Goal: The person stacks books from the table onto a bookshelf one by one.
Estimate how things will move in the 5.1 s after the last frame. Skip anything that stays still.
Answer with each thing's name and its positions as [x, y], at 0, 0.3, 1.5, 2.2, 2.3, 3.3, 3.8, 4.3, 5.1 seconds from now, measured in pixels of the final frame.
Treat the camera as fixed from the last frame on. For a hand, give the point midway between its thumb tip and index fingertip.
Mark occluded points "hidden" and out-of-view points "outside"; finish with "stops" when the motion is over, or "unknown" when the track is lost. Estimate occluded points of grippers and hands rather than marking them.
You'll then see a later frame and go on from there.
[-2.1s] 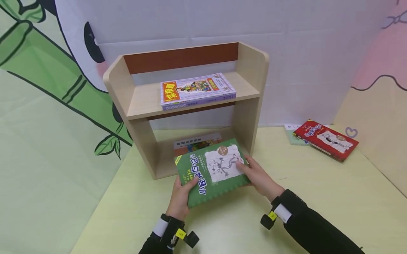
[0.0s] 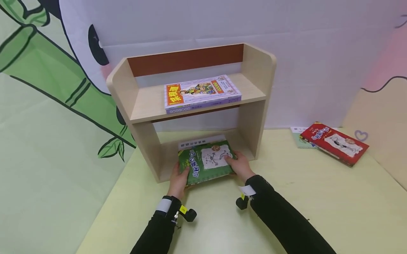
dark green book with cartoon cover: [207, 162] [207, 161] [205, 152] [204, 148] stops
left hand: [177, 163] [176, 171] [183, 169] [180, 168] [180, 168] [184, 165] [188, 169] [187, 171] [197, 173]
right hand: [223, 154] [227, 157] [221, 160] [222, 161] [222, 161] [266, 160] [332, 155] [341, 162] [336, 166]

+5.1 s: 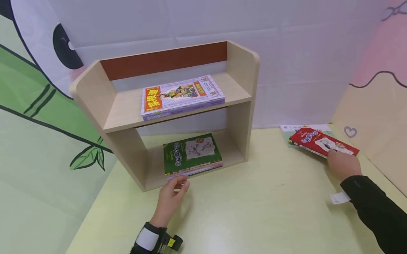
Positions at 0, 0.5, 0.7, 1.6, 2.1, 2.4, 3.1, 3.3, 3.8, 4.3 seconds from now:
red book with cartoon cover: [323, 143] [320, 145] [309, 142] [320, 152] [297, 179] [268, 214] [252, 193] [249, 198] [226, 189] [193, 148]
left hand: [183, 181] [187, 184] [189, 184] [192, 188] [213, 188] [225, 188] [209, 177] [207, 178] [187, 170] [152, 133]
right hand: [324, 165] [317, 164] [320, 163] [335, 161] [317, 184] [291, 222] [281, 176] [275, 171] [249, 165] [223, 125]

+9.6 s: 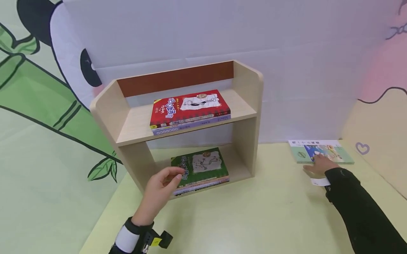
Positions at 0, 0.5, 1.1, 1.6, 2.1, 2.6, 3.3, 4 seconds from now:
mint green and white picture book: [321, 152] [321, 154] [326, 183] [322, 210] [323, 212] [324, 214] stops
left hand: [177, 174] [182, 181] [189, 186] [194, 192] [187, 195] [186, 197] [184, 200] [182, 203]
right hand: [304, 163] [301, 166] [300, 203] [299, 225] unknown

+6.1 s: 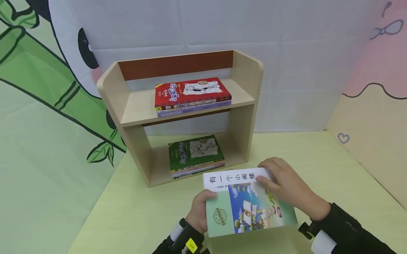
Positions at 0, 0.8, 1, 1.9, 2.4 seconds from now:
mint green and white picture book: [249, 201] [207, 171] [199, 152] [194, 78] [190, 79]
left hand: [219, 189] [174, 165] [164, 138] [152, 75] [151, 76]
right hand: [251, 172] [232, 150] [228, 130] [218, 64] [217, 67]

